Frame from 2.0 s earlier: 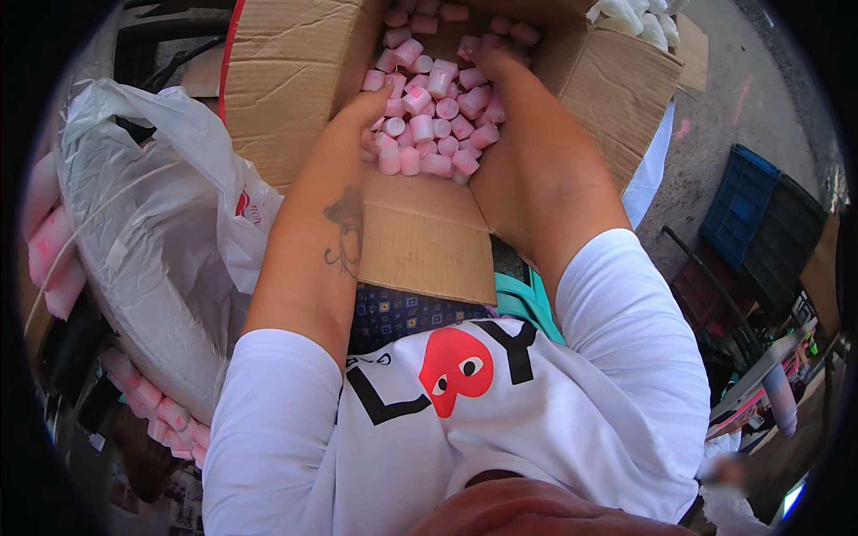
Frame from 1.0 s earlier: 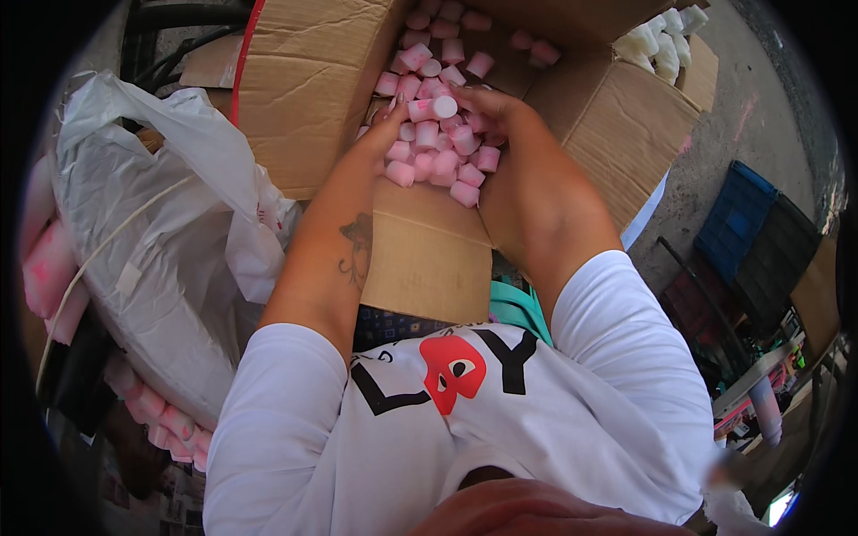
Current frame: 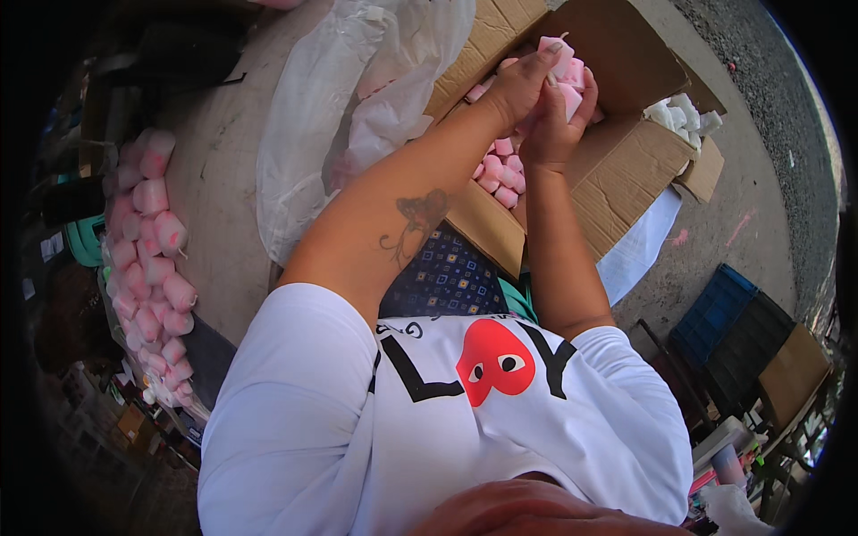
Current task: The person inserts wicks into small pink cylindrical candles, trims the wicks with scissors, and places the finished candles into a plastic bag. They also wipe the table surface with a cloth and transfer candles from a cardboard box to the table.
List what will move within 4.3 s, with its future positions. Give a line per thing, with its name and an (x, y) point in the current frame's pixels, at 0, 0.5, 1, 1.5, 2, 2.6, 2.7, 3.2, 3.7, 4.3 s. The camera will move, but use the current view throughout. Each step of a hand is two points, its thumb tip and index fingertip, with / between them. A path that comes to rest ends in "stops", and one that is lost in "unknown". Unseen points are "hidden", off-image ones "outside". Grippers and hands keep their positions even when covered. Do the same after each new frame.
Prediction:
double handful of pink candles: (563, 75) (139, 417) (148, 387) (161, 383) (173, 430) hidden hidden hidden hidden hidden
small handful of pink candles: hidden hidden hidden hidden hidden (469, 143) (469, 143) (481, 136) (470, 121) (496, 103)
left hand: (546, 48)/(565, 73) (80, 356)/(64, 294) (137, 381)/(135, 366) (144, 358)/(137, 350) (235, 396)/(197, 384) (234, 383)/(200, 368) (236, 387)/(202, 372) (244, 389)/(209, 373) (235, 380)/(204, 366) (249, 370)/(208, 359)
right hand: (545, 83)/(579, 72) (114, 374)/(61, 316) (158, 393)/(134, 367) (193, 399)/(166, 401) (159, 389)/(143, 386) (466, 166)/(461, 127) (462, 166)/(456, 128) (470, 161)/(459, 137) (460, 145)/(462, 123) (513, 91)/(462, 77)

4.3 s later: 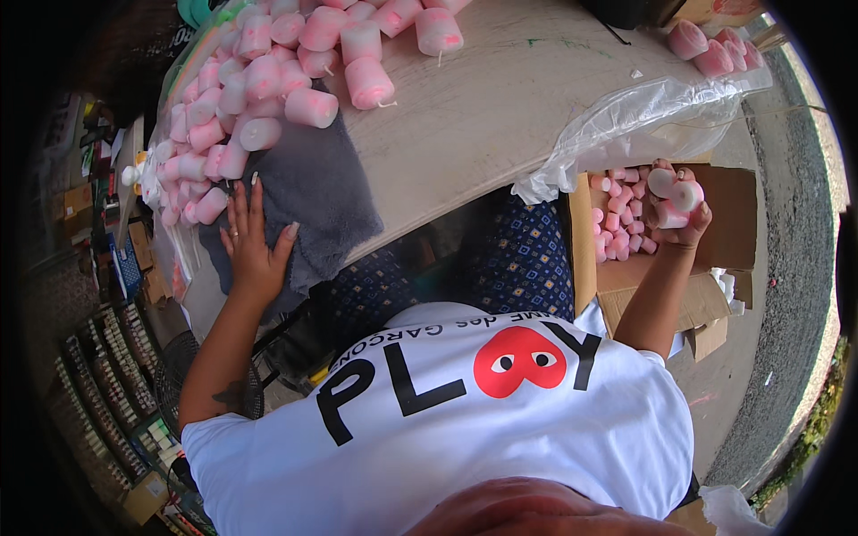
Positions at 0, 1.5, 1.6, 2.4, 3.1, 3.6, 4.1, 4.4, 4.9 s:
left hand: (293, 226)/(255, 180) (254, 196)/(269, 184) (246, 186)/(275, 186) (304, 253)/(256, 209) (273, 303)/(233, 269) outside outside (269, 248)/(224, 215) (303, 252)/(276, 209)
right hand: (694, 202)/(671, 168) (290, 162)/(307, 168) (280, 167)/(296, 192) (331, 211)/(307, 164) (240, 184)/(232, 110) (305, 221)/(283, 176) (314, 206)/(277, 147) (309, 199)/(278, 141) (312, 202)/(295, 154)

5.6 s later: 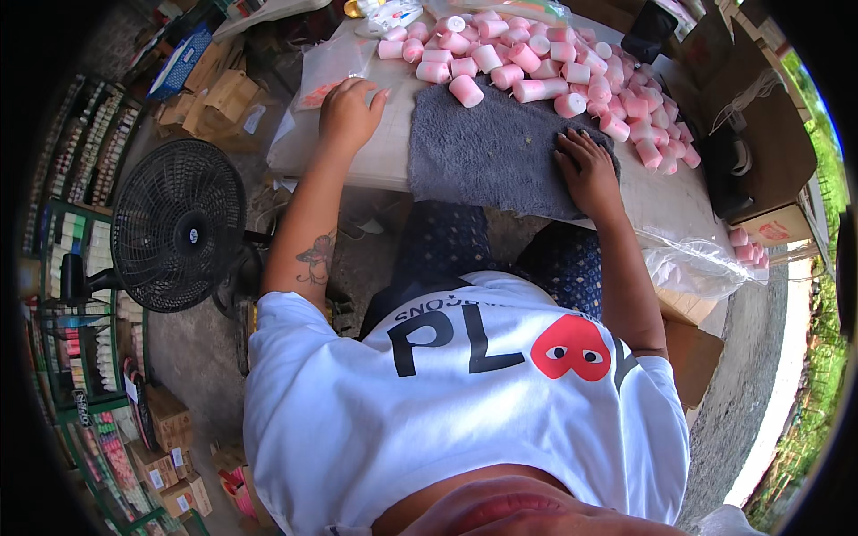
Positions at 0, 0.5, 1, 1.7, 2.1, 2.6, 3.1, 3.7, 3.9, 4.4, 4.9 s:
small clear plastic bag: (331, 72) (333, 72) (357, 34) (522, 176) (531, 188) (537, 202) (536, 228) (571, 207) (569, 214) (571, 210) (582, 195)
left hand: (385, 91)/(372, 85) (391, 89)/(380, 80) (333, 13)/(356, 12) (533, 125)/(526, 122) (536, 113)/(543, 117) (546, 170)/(567, 163) (515, 208)/(515, 201) (552, 181)/(532, 179) (553, 190)/(536, 186) (539, 195)/(543, 186) (524, 198)/(561, 194)
right hand: (559, 156)/(562, 136) (560, 156)/(563, 135) (556, 155)/(560, 134) (553, 190)/(570, 137) (594, 155)/(604, 117) (589, 192)/(594, 184) (584, 224)/(591, 211) (609, 219)/(619, 202) (609, 208)/(612, 188) (623, 202)/(614, 196) (643, 201)/(633, 199)

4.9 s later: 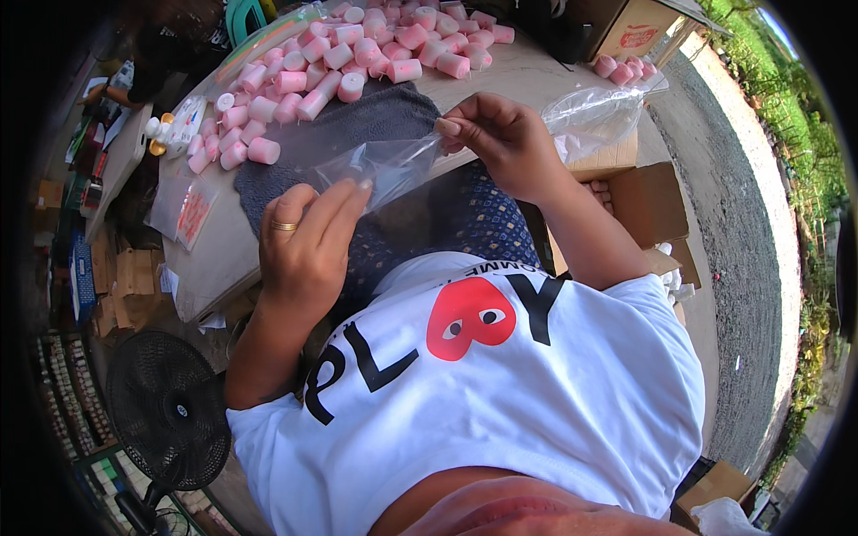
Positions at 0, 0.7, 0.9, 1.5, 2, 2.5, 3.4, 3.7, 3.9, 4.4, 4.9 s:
small clear plastic bag: (382, 169) (201, 172) (230, 161) (172, 213) (176, 195) (273, 138) (285, 152) (297, 129) (303, 155) (327, 177) (349, 216)
small pink candle: (263, 151) (263, 151) (263, 151) (263, 151) (318, 116) (419, 95) (362, 170) (357, 148) (421, 116) hidden hidden
left hand: (338, 215)/(358, 188) (168, 227)/(164, 183) (207, 215)/(205, 171) (166, 250)/(142, 228) (163, 237)/(143, 199) (286, 180)/(274, 145) (324, 181)/(294, 142) (316, 170)/(302, 132) (322, 193)/(319, 161) (325, 239)/(335, 214) (308, 252)/(328, 247)
right hand: (444, 123)/(439, 126) (603, 89)/(606, 89) (584, 108)/(585, 101) (347, 159)/(335, 139) (313, 133)/(309, 99) (402, 109)/(418, 69) (361, 193)/(341, 163) (351, 174)/(336, 140) (403, 145)/(407, 109) (320, 153)/(289, 118) (343, 168)/(335, 165)

